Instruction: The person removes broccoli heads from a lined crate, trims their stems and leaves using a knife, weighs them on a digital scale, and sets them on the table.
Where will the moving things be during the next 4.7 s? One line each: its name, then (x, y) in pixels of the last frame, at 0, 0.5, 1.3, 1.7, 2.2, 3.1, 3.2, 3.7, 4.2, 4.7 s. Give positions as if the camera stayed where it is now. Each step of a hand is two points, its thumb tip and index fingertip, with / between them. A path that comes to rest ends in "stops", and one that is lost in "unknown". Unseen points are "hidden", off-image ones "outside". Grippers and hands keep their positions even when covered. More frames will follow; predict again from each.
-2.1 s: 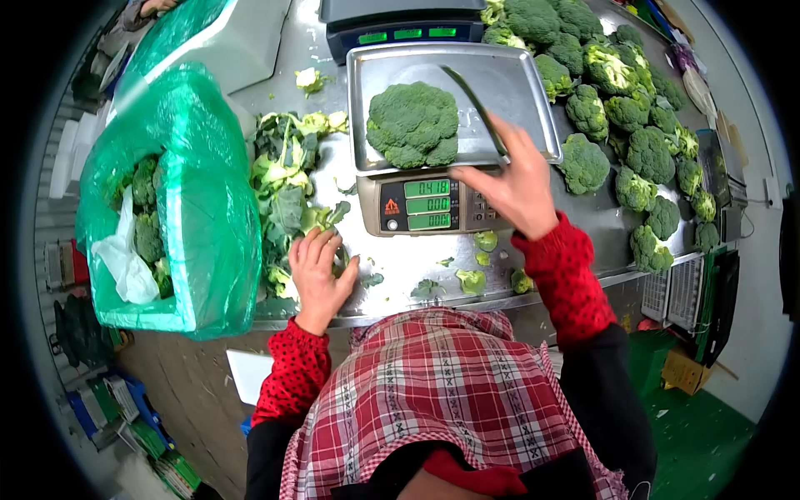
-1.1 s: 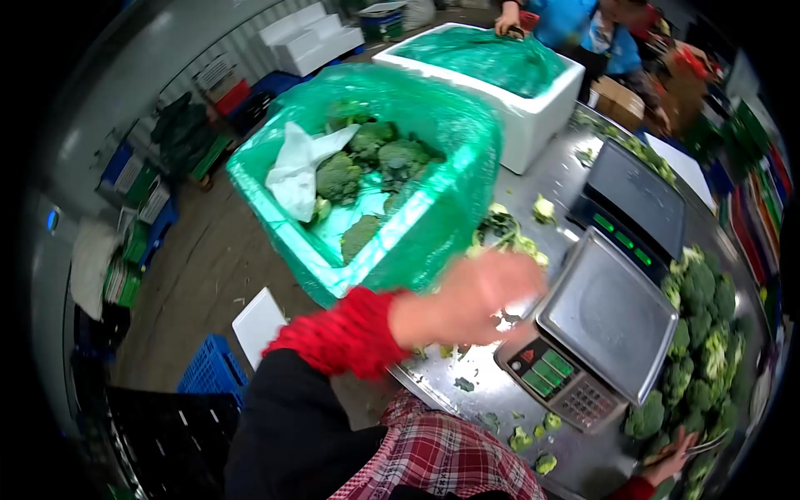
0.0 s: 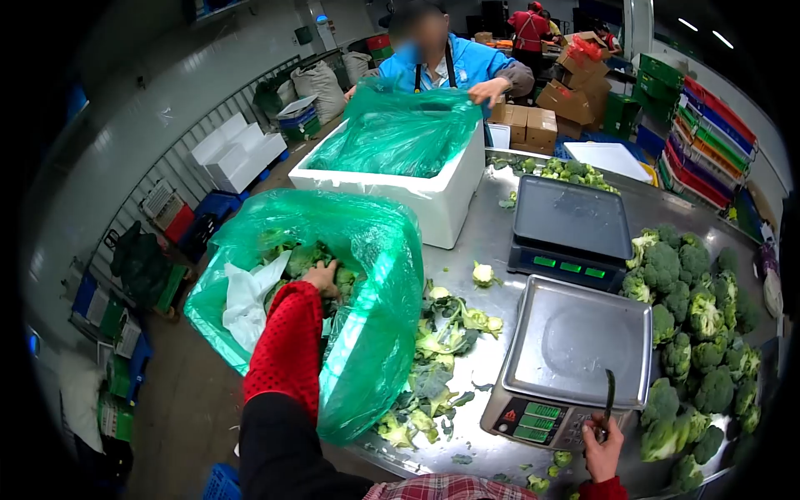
curved knife: (608, 404) (598, 408) (508, 428) (477, 470) (480, 462) (485, 447) (484, 447) (477, 447) (491, 463) (478, 456)
broccoli head: (332, 280) (289, 277) (374, 403) (450, 464) (458, 461) (466, 455) (462, 458) (443, 454) stops
left hand: (337, 299)/(334, 262) (289, 285)/(267, 267) (372, 439)/(328, 389) (444, 483)/(430, 451) (457, 482)/(438, 450) (460, 471)/(447, 441) (457, 474)/(443, 444) (426, 472)/(421, 432) (426, 471)/(424, 432) (416, 470)/(417, 429)
right hand: (585, 428)/(592, 417) (573, 437)/(579, 425) (509, 458)/(511, 440) (488, 483)/(490, 471) (496, 478)/(497, 475) (496, 467)/(493, 461) (493, 471)/(492, 463) (487, 468)/(483, 468) (500, 470)/(499, 464) (487, 469)/(488, 465)

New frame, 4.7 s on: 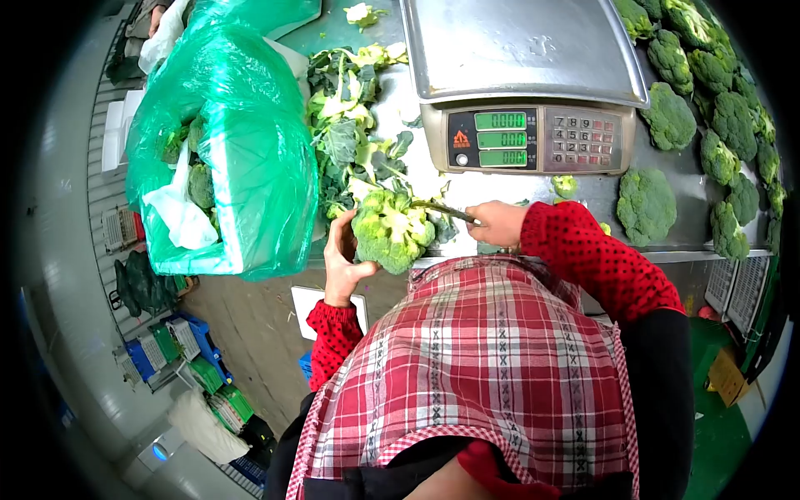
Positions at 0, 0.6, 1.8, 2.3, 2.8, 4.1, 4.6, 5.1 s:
curved knife: (450, 211) (424, 189) (428, 202) (451, 109) (428, 192) (562, 151) (576, 157) (675, 151)
broccoli head: (392, 230) (391, 248) (389, 220) (387, 105) (367, 191) (480, 41) (491, 40) (481, 38)
left hand: (375, 261)/(354, 209) (343, 275)/(351, 212) (315, 218)/(356, 181) (306, 101)/(357, 71) (306, 204)/(334, 157) (480, 55)/(431, 14) (391, 241)/(387, 227) (488, 217)/(481, 190)
right hand: (468, 226)/(470, 219) (438, 242)/(435, 231) (437, 263)/(433, 206) (451, 165)/(448, 128) (451, 220)/(461, 203) (545, 195)/(548, 183) (557, 195)/(560, 182) (471, 72)/outside

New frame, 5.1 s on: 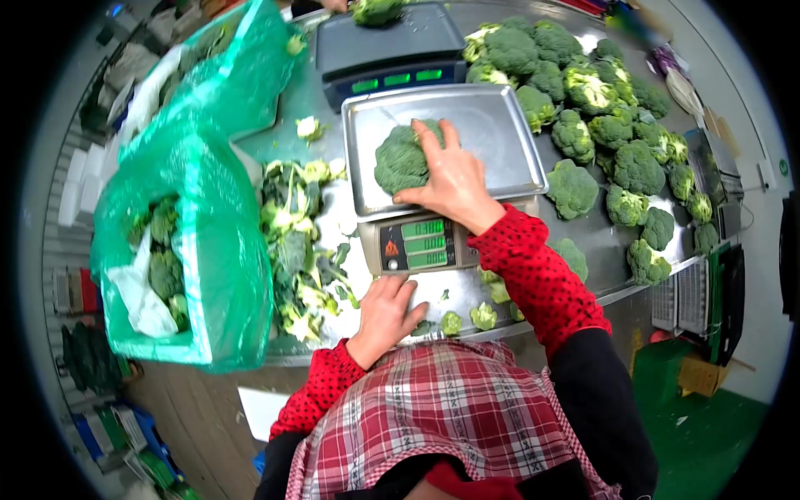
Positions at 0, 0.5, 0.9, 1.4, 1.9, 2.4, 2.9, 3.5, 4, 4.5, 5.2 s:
curved knife: (571, 222) (648, 195) (697, 178) (490, 176) (429, 231) (415, 245) (397, 263) (377, 274) (404, 296) (383, 307) hidden
broccoli head: (411, 159) (538, 170) (637, 197) hidden hidden hidden hidden hidden hidden hidden hidden
broccoli head: (165, 271) (165, 271) (165, 271) (165, 271) (165, 271) (160, 271) (170, 265) (201, 264) (324, 304) (352, 318) (340, 299)
left hand: (424, 309)/(416, 287) (337, 313)/(333, 295) (331, 306)/(327, 292) (203, 287)/(190, 272) (204, 281)/(182, 266) (190, 284)/(150, 273) (174, 272)/(134, 268) (193, 284)/(139, 273) (331, 333)/(308, 296) (369, 337)/(335, 312) (350, 314)/(318, 285)
right hand: (405, 195)/(423, 123) (600, 180)/(564, 168) (677, 177)/(666, 162) (475, 217)/(475, 195) (422, 269)/(421, 252) (410, 283)/(409, 267) (397, 304)/(395, 285) (387, 308)/(381, 283) (410, 318)/(402, 298) (397, 321)/(388, 306) (381, 290)/(377, 283)

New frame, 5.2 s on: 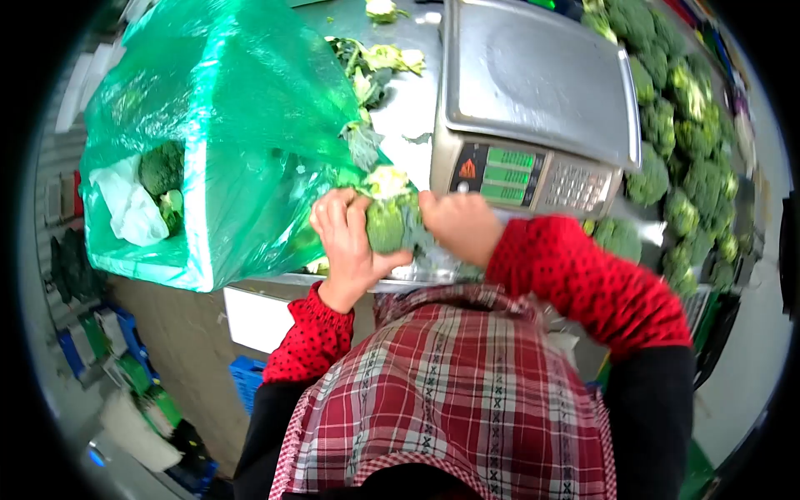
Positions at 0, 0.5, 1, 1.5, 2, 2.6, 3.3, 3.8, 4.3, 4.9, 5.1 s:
curved knife: hidden hidden hidden (449, 195) (409, 209) (441, 240) (435, 234) (423, 175) (508, 197) hidden hidden
broccoli head: (388, 219) (431, 244) (438, 242) (395, 231) (377, 223) (386, 226) (385, 225) (401, 232) (376, 235) (408, 241) (410, 236)
small broccoli floret: hidden hidden hidden hidden hidden hidden hidden (423, 207) (507, 230) (518, 214) (518, 214)
left hand: (400, 240)/(370, 198) (436, 253)/(425, 227) (432, 251)/(422, 225) (343, 211)/(314, 171) (366, 253)/(346, 231) (379, 235)/(346, 205) (379, 229)/(345, 202) (390, 245)/(367, 199) (365, 243)/(334, 219) (399, 247)/(372, 220) (398, 251)/(371, 223)
right hand: (441, 216)/(438, 207) (465, 245)/(460, 229) (445, 234)/(440, 222) (461, 223)/(460, 203) (421, 242)/(420, 220) (454, 255)/(457, 239) (447, 256)/(456, 245) (427, 220)/(427, 197) (501, 243)/(511, 220) (474, 267)/(481, 253) (473, 268)/(482, 256)

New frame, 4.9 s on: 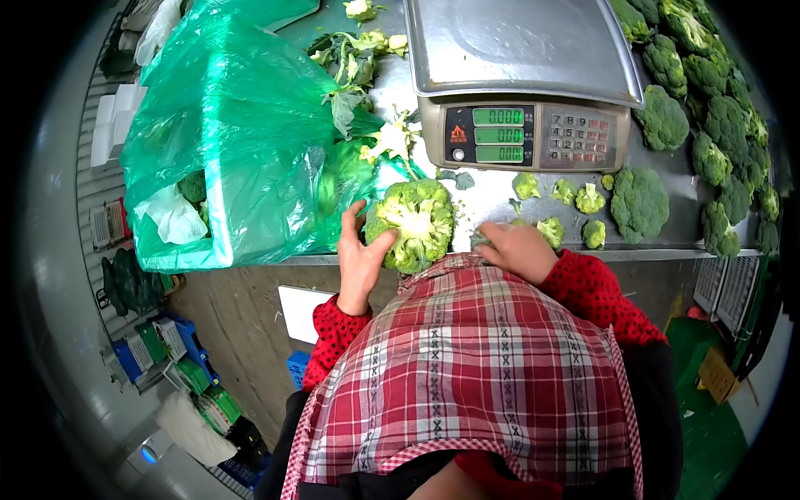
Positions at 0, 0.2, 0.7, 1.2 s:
broccoli head: (410, 225) (412, 220) (420, 215) (426, 219)
left hand: (392, 230)/(369, 207) (392, 235)/(368, 210) (412, 234)/(375, 203) (411, 236)/(382, 205)
right hand: (477, 246)/(486, 231) (477, 249)/(488, 235) (481, 238)/(491, 228) (444, 193)/(450, 159)

